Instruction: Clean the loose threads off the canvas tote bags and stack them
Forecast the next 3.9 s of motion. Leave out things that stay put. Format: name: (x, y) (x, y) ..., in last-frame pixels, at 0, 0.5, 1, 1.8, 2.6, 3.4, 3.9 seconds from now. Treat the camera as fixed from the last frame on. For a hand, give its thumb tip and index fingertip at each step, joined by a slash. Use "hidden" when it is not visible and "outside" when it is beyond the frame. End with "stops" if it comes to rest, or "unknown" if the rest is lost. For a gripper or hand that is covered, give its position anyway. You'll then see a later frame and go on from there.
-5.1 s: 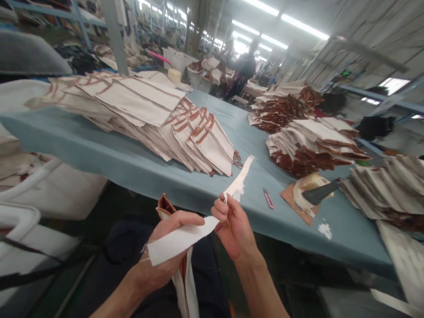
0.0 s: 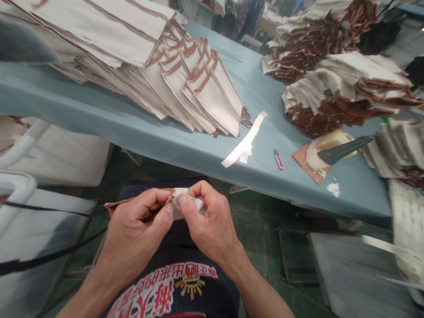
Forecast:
cream canvas tote bag with brown trim: (166, 205) (147, 203) (164, 225) (173, 240) (171, 242) (189, 258) (170, 251)
white fabric strip: (191, 201) (191, 212) (191, 224) (180, 274) (186, 269) (177, 277) (176, 285)
left hand: (171, 203)/(179, 210) (169, 201)/(178, 206) (169, 203)/(171, 210) (157, 223)/(161, 245) (160, 214)/(167, 220) (151, 227)/(172, 234) (157, 225)/(157, 246)
right hand: (178, 196)/(187, 209) (173, 188)/(181, 205) (199, 240)/(210, 258) (159, 225)/(193, 221) (176, 217)/(187, 217) (166, 230)/(174, 232) (185, 239)/(184, 248)

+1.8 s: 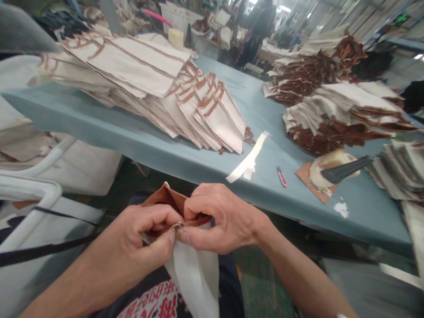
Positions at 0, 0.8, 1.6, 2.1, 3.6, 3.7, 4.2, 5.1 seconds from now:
cream canvas tote bag with brown trim: (185, 247) (182, 250) (198, 266) (182, 257) (200, 276) (204, 277) (188, 267) (180, 261)
white fabric strip: (191, 278) (195, 277) (187, 283) (187, 289) (189, 292) (191, 296) (199, 295) (190, 293)
left hand: (172, 231)/(174, 252) (173, 223)/(179, 229) (165, 235)/(184, 242) (172, 232)/(170, 253) (183, 250)/(175, 274) (185, 251)/(174, 277) (188, 242)/(174, 266) (190, 233)/(165, 254)
right hand: (175, 232)/(203, 230) (187, 227)/(197, 228) (179, 238)/(184, 241) (195, 247)/(194, 255) (209, 259)/(194, 268) (215, 264)/(198, 271) (188, 253)/(213, 256) (173, 258)/(205, 257)

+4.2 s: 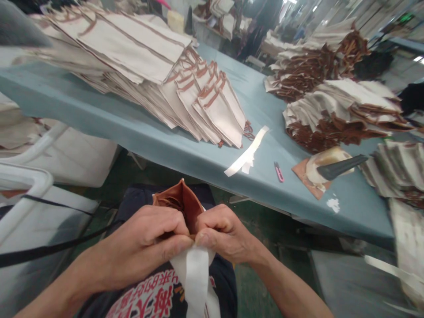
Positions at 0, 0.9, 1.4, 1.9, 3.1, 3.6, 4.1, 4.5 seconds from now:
cream canvas tote bag with brown trim: (185, 256) (177, 250) (199, 237) (203, 246) (188, 252) (193, 253) (189, 252) (182, 247)
white fabric strip: (196, 283) (187, 280) (227, 264) hidden hidden hidden hidden hidden
left hand: (186, 232)/(170, 255) (187, 223)/(162, 243) (174, 219)/(173, 238) (194, 211)/(199, 222) (179, 209)/(184, 219) (177, 210)/(191, 215) unknown
right hand: (186, 241)/(210, 246) (170, 246)/(202, 246) (218, 204)/(216, 217) (204, 225)/(214, 215) (193, 213)/(199, 215) (194, 216)/(200, 214) (189, 213)/(197, 213) (176, 215)/(195, 216)

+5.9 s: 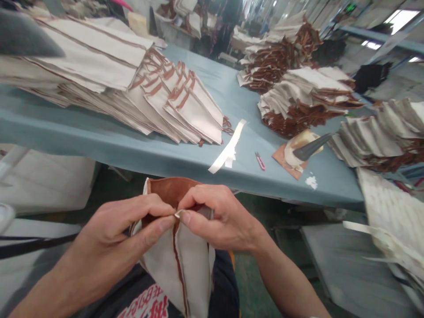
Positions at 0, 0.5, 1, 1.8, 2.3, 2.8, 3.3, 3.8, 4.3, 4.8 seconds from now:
cream canvas tote bag with brown trim: (179, 254) (170, 256) (159, 250) (159, 260) (154, 263) (150, 274) (139, 275) (158, 256) (164, 253) (165, 256)
left hand: (170, 216)/(172, 231) (158, 216)/(161, 234) (153, 212)/(144, 231) (140, 222)/(144, 232) (114, 237)/(152, 230) (131, 237)/(136, 249) (144, 225)/(118, 253) (125, 195)/(133, 227) (149, 223)/(147, 234) (142, 219)/(140, 234)
right hand: (180, 214)/(183, 225) (171, 216)/(175, 224) (167, 213)/(168, 220) (156, 229)/(170, 225) (141, 236)/(161, 229) (155, 233)/(148, 245) (112, 256)/(163, 232) (185, 205)/(199, 214) (182, 197)/(192, 205) (178, 197)/(181, 204)

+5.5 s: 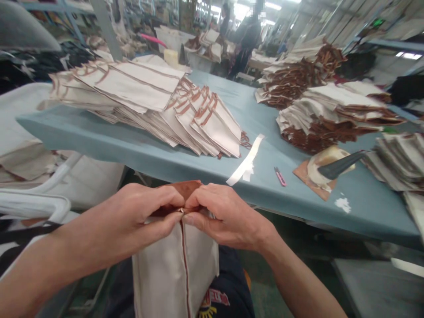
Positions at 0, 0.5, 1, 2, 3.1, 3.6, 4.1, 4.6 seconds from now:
cream canvas tote bag with brown trim: (178, 256) (199, 252) (197, 261) (190, 257) (172, 252) (163, 264) (169, 264) (173, 265)
right hand: (181, 215)/(192, 220) (205, 217)/(208, 221) (207, 225)/(212, 228) (203, 215)/(223, 223) (188, 209)/(189, 210) (173, 222)/(184, 228) (177, 221)/(180, 226) (178, 224)/(178, 230)

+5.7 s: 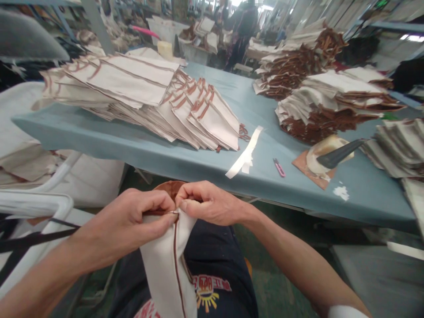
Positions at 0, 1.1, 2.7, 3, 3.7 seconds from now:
cream canvas tote bag with brown trim: (169, 252) (183, 238) (200, 209) (218, 211) (227, 199)
right hand: (174, 208)/(180, 213) (179, 193)/(170, 181) (203, 212)/(212, 212) (234, 177)/(234, 165) (240, 164)/(243, 174)

